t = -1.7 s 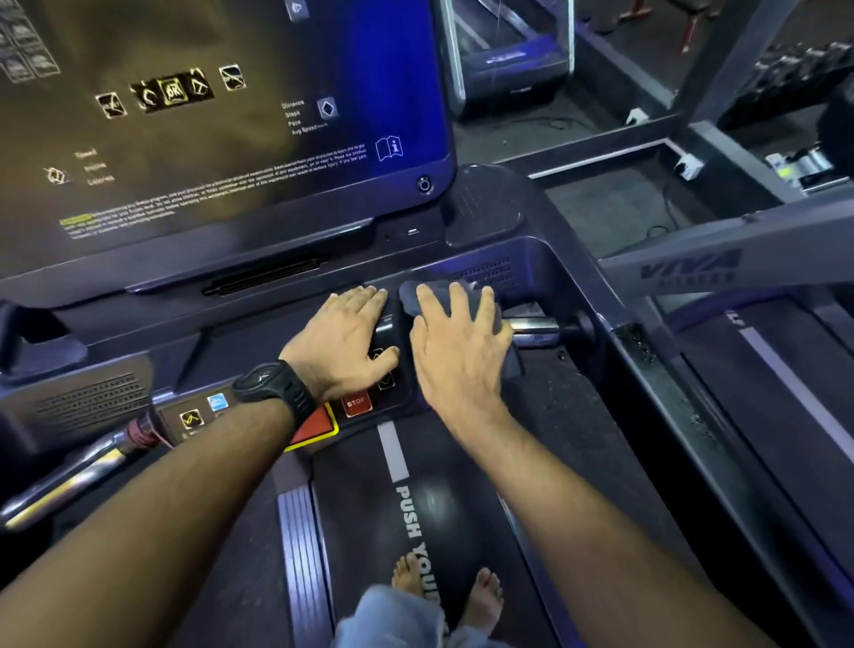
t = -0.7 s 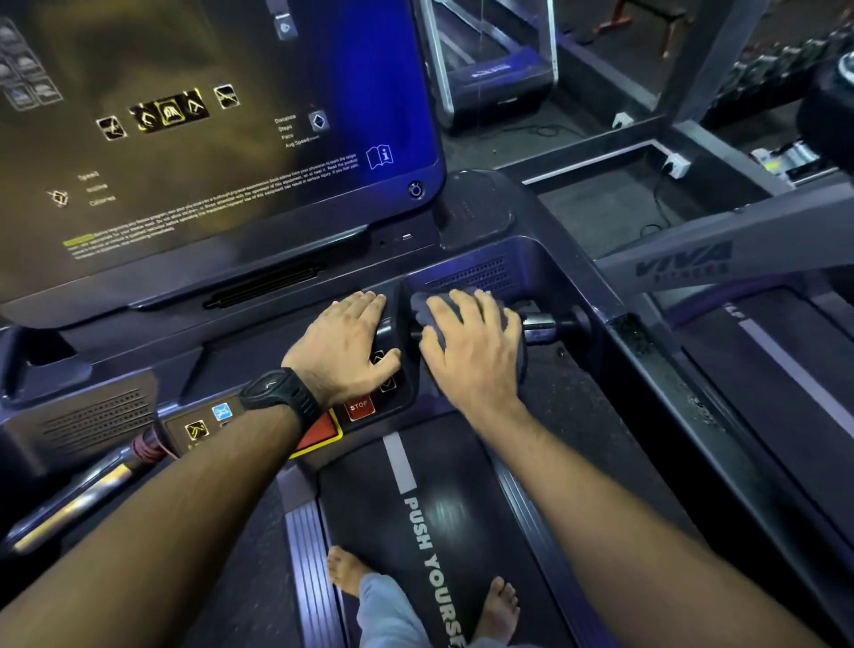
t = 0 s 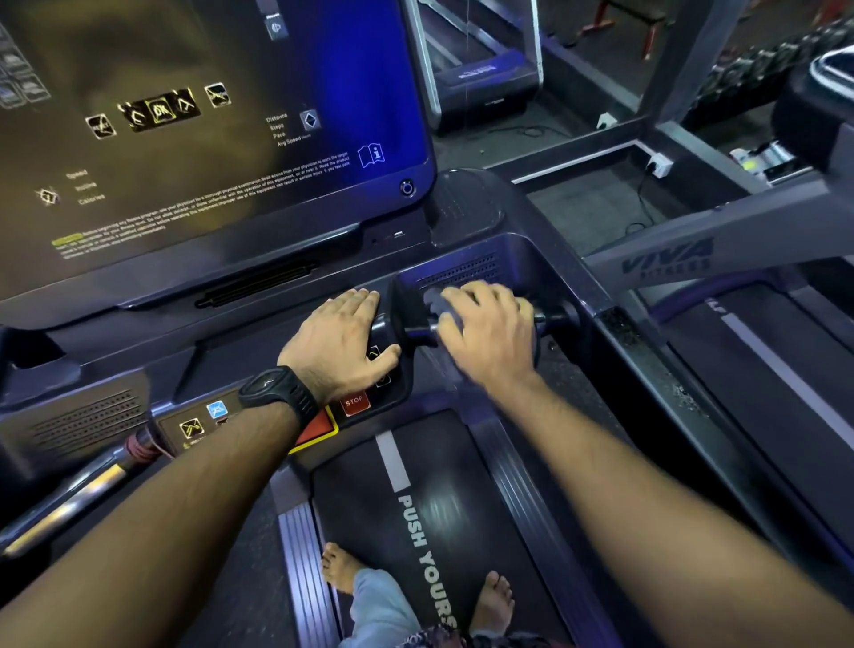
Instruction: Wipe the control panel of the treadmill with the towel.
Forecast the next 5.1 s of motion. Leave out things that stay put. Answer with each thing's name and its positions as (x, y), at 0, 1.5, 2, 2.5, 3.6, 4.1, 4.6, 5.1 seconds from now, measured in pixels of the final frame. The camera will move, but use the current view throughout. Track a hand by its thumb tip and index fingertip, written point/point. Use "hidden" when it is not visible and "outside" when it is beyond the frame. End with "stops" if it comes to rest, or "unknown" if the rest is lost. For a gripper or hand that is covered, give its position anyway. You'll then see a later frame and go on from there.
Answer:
dark grey towel: (480, 326) (482, 326) (466, 330) (511, 327) (478, 335) (493, 334) (471, 334) (459, 333)
left hand: (396, 346)/(369, 295) (398, 348)/(369, 299) (396, 348)/(367, 299) (397, 347)/(370, 296) (392, 347)/(386, 284) (397, 351)/(384, 283) (394, 353)/(382, 287) (396, 353)/(381, 289)
right hand: (452, 316)/(453, 300) (448, 297)/(452, 301) (412, 306)/(420, 306) (469, 291)/(479, 300) (488, 321)/(524, 350) (510, 307)/(543, 343) (424, 293)/(445, 294) (429, 299)/(444, 303)

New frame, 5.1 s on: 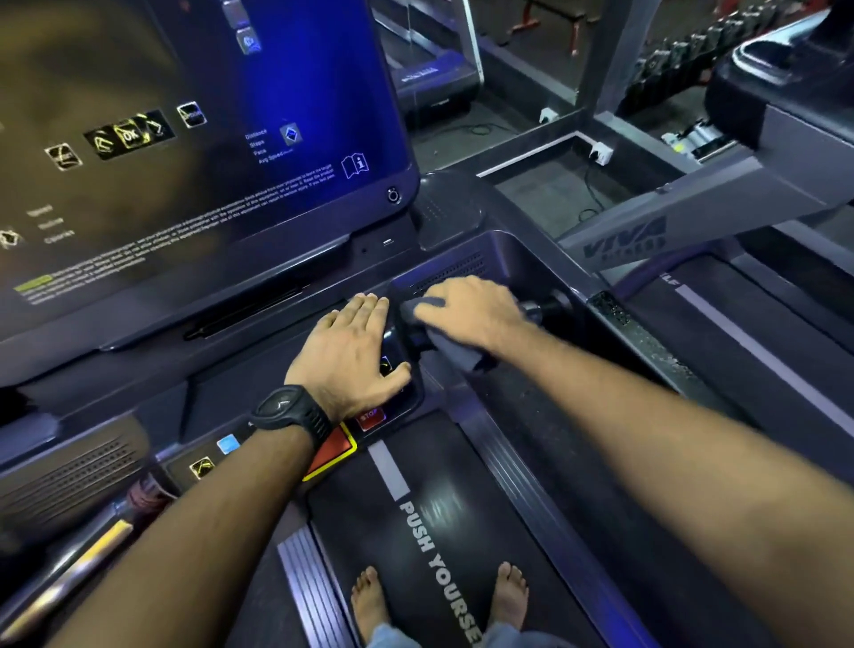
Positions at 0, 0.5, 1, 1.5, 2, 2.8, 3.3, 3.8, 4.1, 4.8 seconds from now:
dark grey towel: (460, 334) (502, 324) (470, 329) (501, 326) (467, 323) (484, 336) (509, 327) (433, 264) (433, 262) (460, 253)
left hand: (407, 362)/(378, 300) (406, 364)/(376, 303) (407, 363)/(376, 301) (403, 361)/(378, 298) (389, 359)/(385, 294) (402, 365)/(399, 289) (403, 365)/(403, 291) (353, 303)/(369, 249) (345, 285)/(373, 228) (371, 276)/(407, 217)
right hand: (428, 304)/(441, 307) (437, 300)/(460, 302) (433, 300)/(453, 305) (455, 300)/(471, 303) (468, 306)/(519, 321) (498, 313)/(514, 342) (507, 298)/(541, 329) (419, 252)/(485, 247) (430, 244)/(471, 266) (466, 246)/(504, 267)

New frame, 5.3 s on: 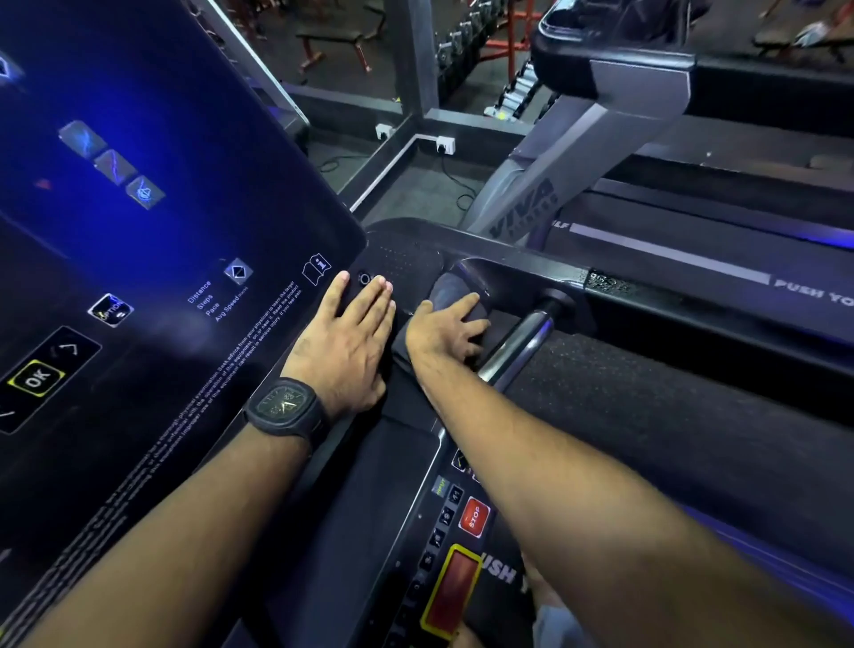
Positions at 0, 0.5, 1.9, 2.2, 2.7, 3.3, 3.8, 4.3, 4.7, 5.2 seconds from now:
dark grey towel: (442, 310) (442, 296) (457, 302) (454, 303) (433, 321) (443, 317) (446, 304) (457, 311) (445, 315) (437, 285)
right hand: (431, 306)/(478, 301) (445, 291)/(490, 287) (446, 301)/(490, 301) (448, 289)/(494, 290) (423, 309)/(474, 307) (429, 310)/(478, 301) (428, 297)/(474, 279) (437, 310)/(486, 303) (424, 314)/(472, 298) (417, 276)/(446, 250)

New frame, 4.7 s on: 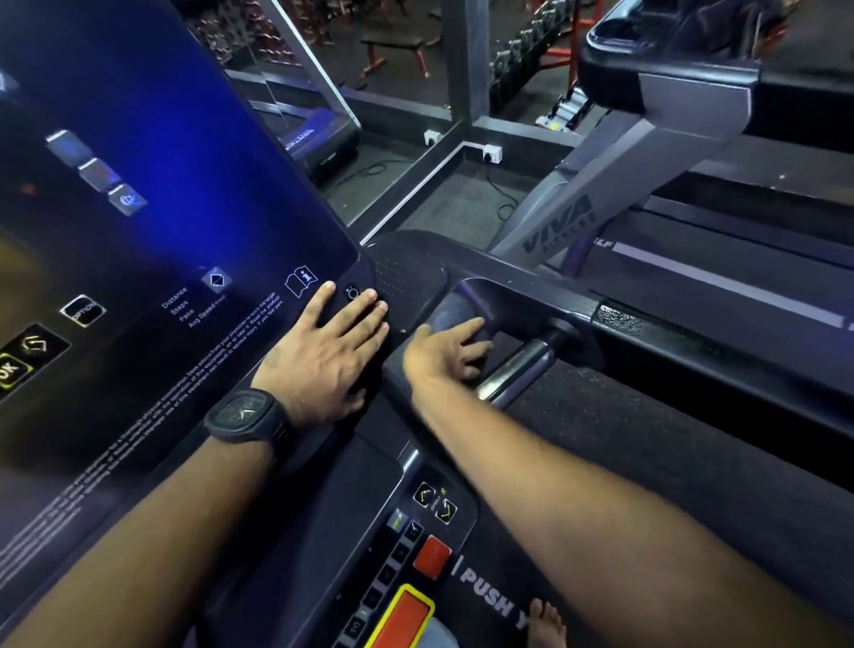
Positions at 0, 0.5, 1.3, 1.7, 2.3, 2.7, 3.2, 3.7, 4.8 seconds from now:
dark grey towel: (440, 334) (435, 302) (436, 269) (431, 260) (416, 263) (403, 255) (419, 253) (425, 258) (416, 263)
left hand: (361, 388)/(379, 315) (363, 385)/(378, 308) (360, 373)/(364, 293) stops
right hand: (418, 332)/(472, 319) (413, 293)/(448, 267) (383, 299)/(374, 270) (387, 279)/(381, 250) (378, 301)/(361, 276) (364, 281)/(347, 255) (372, 283)/(359, 248) (395, 271)/(384, 237) (377, 286)/(359, 258)

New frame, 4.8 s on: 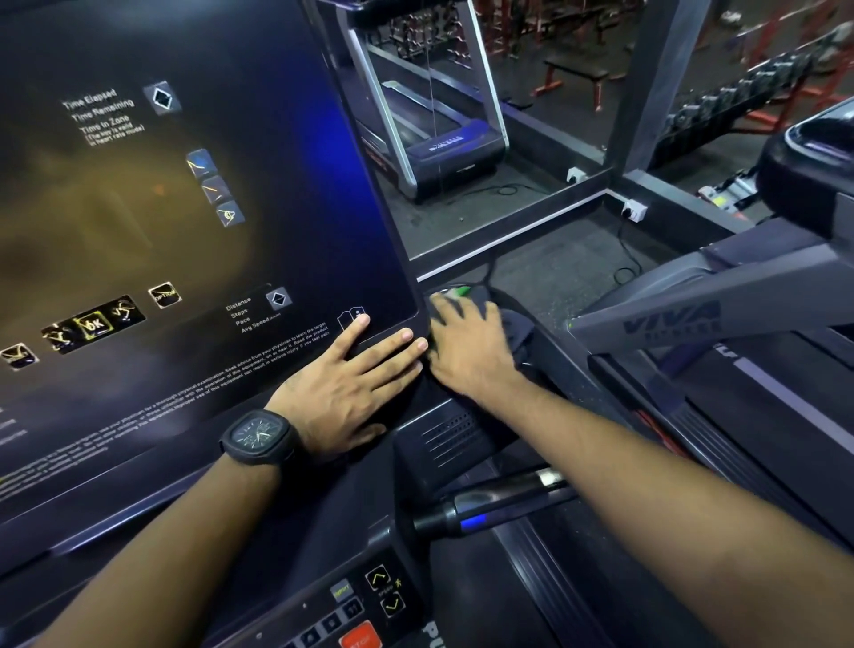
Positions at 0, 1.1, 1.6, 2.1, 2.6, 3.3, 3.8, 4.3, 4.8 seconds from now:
dark grey towel: (480, 326) (513, 358) (504, 378) (493, 401) (599, 412) (586, 406) (589, 407) (548, 375) (540, 354)
right hand: (432, 335)/(428, 301) (470, 355)/(491, 314) unknown

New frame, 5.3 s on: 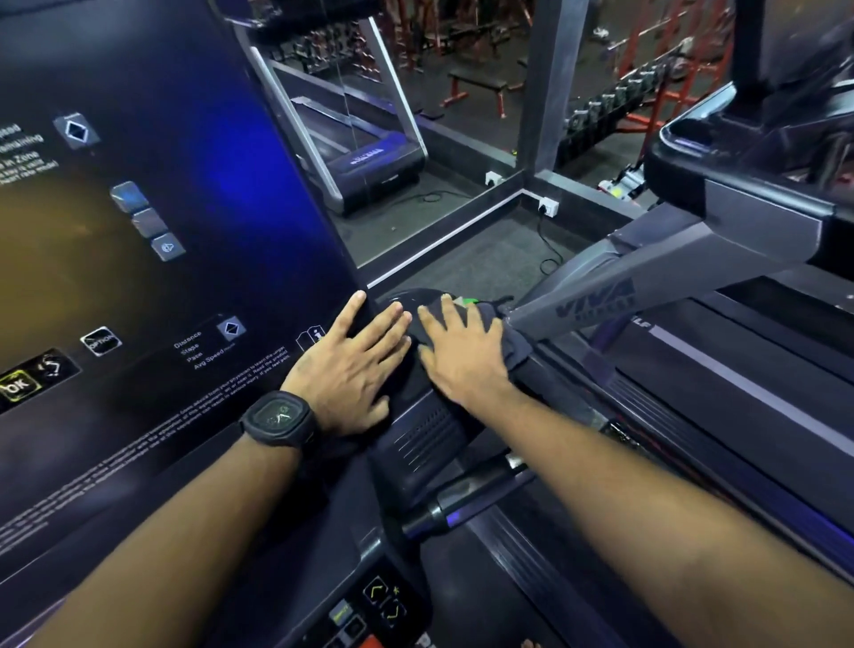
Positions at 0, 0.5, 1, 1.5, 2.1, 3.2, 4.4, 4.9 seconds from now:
dark grey towel: (474, 337) (484, 315) (452, 315) (498, 318) (515, 335) (519, 354) (495, 328) (501, 320)
left hand: (385, 392)/(400, 327) (392, 394)/(400, 327) (393, 392)/(398, 325) (396, 393)/(401, 324) (398, 393)/(406, 322) (402, 395)/(409, 322) (452, 401)/(436, 360) (456, 407)/(448, 361)
right hand: (421, 346)/(426, 305) (437, 313)/(441, 282) (407, 329)/(399, 296) (448, 312)/(457, 278) (468, 326)/(478, 290) (475, 361)/(467, 319) (444, 332)/(439, 301) (456, 308)/(460, 281)

